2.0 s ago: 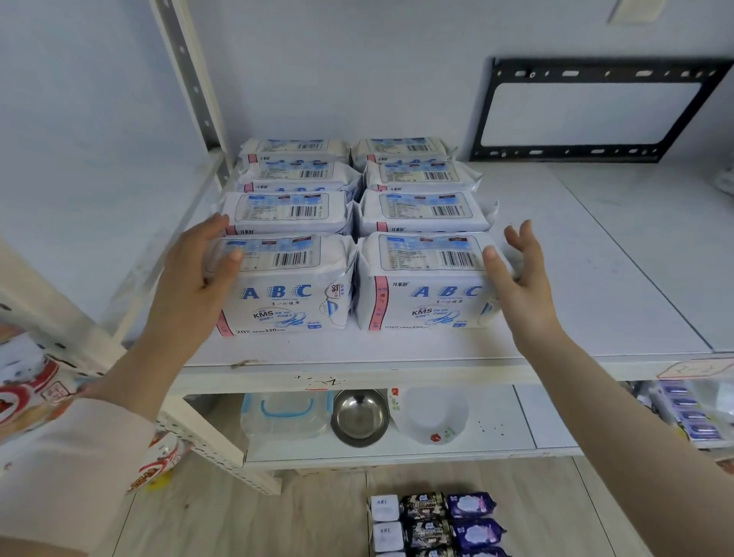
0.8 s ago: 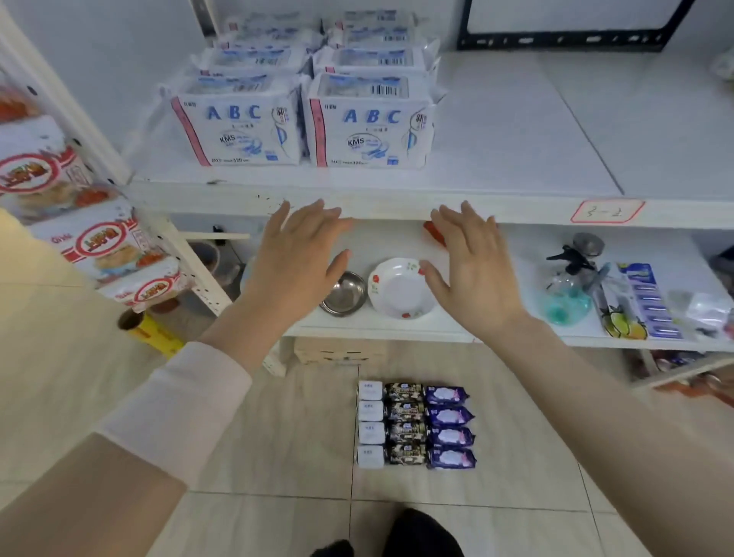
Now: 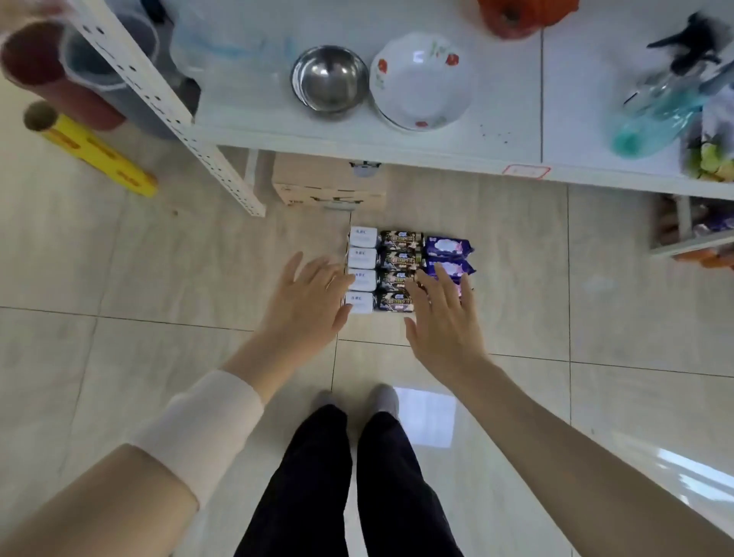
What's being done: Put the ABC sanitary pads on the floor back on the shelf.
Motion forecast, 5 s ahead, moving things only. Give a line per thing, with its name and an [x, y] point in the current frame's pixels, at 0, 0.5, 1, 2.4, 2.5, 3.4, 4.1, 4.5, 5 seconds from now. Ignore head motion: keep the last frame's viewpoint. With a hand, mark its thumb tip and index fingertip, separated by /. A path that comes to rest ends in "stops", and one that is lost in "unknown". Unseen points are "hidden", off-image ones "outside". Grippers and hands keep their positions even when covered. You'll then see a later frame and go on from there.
small white and yellow ABC pad pack: [360, 302] [360, 302] [353, 308] [356, 322] [379, 325] hidden hidden outside outside
small white and yellow ABC pad pack: [362, 279] [362, 279] [362, 275] [443, 223] [482, 197] hidden outside outside outside
left hand: [340, 308]/[343, 278] [350, 327]/[351, 309] [356, 317]/[357, 295] [371, 324]/[369, 291] [375, 308]/[382, 269] unknown
right hand: [413, 334]/[419, 293] [377, 303]/[377, 284] [364, 289]/[363, 279] [454, 223]/[458, 183] [498, 193]/[510, 142] unknown

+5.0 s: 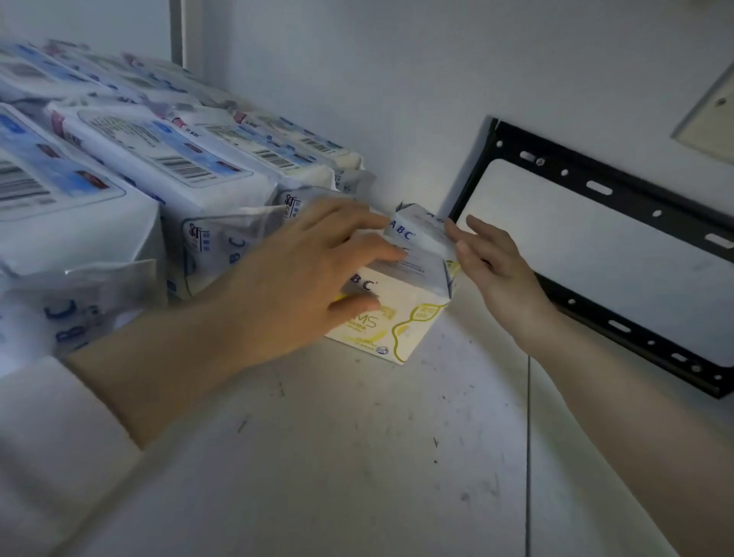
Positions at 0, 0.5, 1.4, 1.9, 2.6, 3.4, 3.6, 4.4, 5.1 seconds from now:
small white and yellow ABC pad pack: [392, 308] [390, 297] [383, 284] [388, 283] [369, 254] stops
small white and yellow ABC pad pack: [422, 233] [401, 217] [399, 211] [410, 213] [394, 212] stops
left hand: [378, 296]/[390, 250] [342, 313]/[392, 264] [343, 294]/[373, 251] [381, 245]/[393, 203] unknown
right hand: [453, 241]/[443, 216] [435, 231]/[423, 213] [429, 223]/[414, 212] [448, 215]/[438, 197] unknown

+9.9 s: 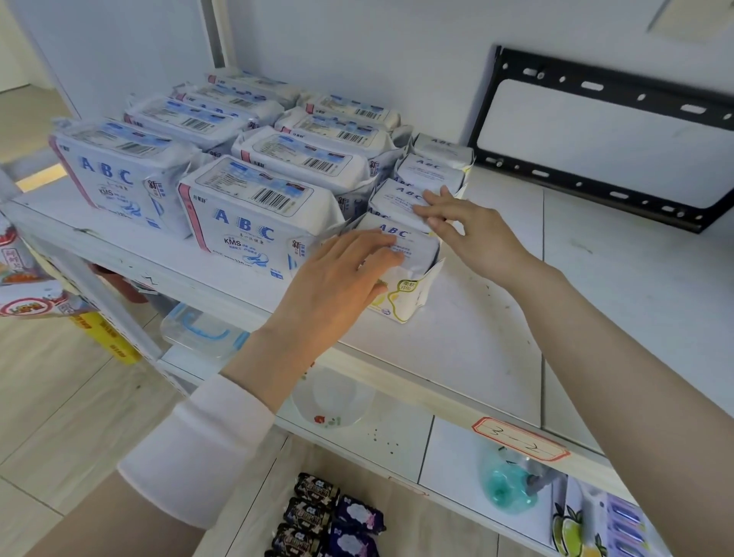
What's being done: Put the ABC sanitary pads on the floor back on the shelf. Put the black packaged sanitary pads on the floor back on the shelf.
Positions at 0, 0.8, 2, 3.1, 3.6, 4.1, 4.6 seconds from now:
black 420 sanitary pad pack: [296, 541] [296, 541] [296, 541] [295, 540] [295, 540] [281, 553] outside
left hand: [379, 288]/[395, 255] [365, 296]/[380, 257] outside outside outside outside outside
right hand: [427, 219]/[412, 206] [435, 247]/[441, 214] outside [297, 556]/[303, 533] [299, 552]/[302, 534] [290, 550]/[297, 533] outside

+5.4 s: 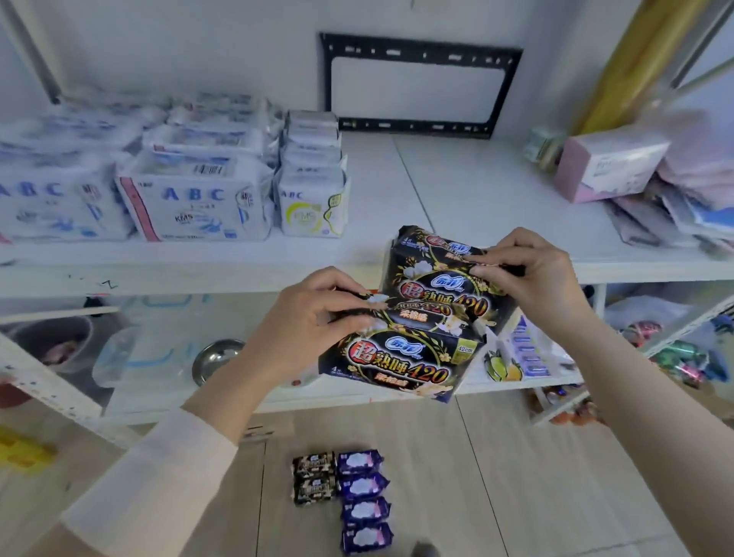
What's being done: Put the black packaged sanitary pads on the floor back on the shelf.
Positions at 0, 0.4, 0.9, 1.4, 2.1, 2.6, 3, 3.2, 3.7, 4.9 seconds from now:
black 420 sanitary pad pack: [401, 353] [432, 241] [432, 203] [443, 202] [399, 164] [401, 163] [400, 162] [405, 159] [392, 160] [392, 160]
black 420 sanitary pad pack: [447, 279] [459, 187] [433, 161] [431, 161] [377, 126] [368, 127] [368, 126] [367, 124] [388, 124] [388, 124]
left hand: [376, 321]/[387, 299] [409, 219]/[410, 209] [417, 181]/[413, 174] [436, 193]/[427, 174] [380, 144]/[380, 123] [391, 174]/[393, 147] [395, 146]/[393, 122] [401, 140]/[389, 126] [402, 146]/[389, 119] [290, 501]/[293, 477]
right hand: [470, 271]/[470, 247] [478, 181]/[477, 163] [446, 158]/[444, 149] [440, 150]/[445, 142] [388, 126]/[388, 122] [386, 124]/[377, 118] [384, 123]/[375, 122] [385, 114]/[377, 112] [421, 119]/[421, 107] [356, 485]/[354, 477]

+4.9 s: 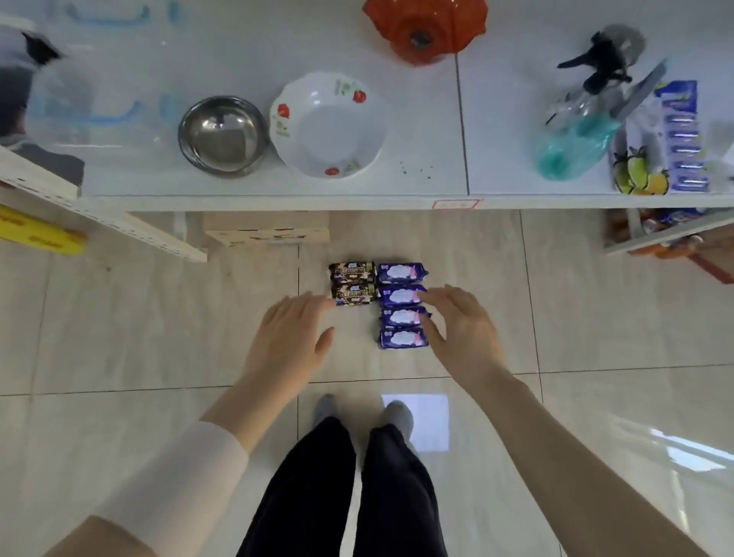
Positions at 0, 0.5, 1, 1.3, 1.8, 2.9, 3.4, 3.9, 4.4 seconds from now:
black 420 sanitary pad pack: [353, 294] [353, 294] [353, 295] [353, 293] [338, 313] outside hidden hidden hidden
black 420 sanitary pad pack: [352, 272] [352, 272] [349, 266] [351, 266] [342, 266] outside hidden hidden hidden
left hand: [332, 322]/[334, 294] [342, 320]/[344, 303] [347, 305]/[345, 292] [344, 299]/[343, 290] [327, 310]/[326, 308] outside unknown
right hand: [425, 313]/[419, 301] [373, 294]/[371, 284] [357, 276]/[354, 263] [359, 272]/[353, 258] [350, 260]/[351, 248] outside unknown

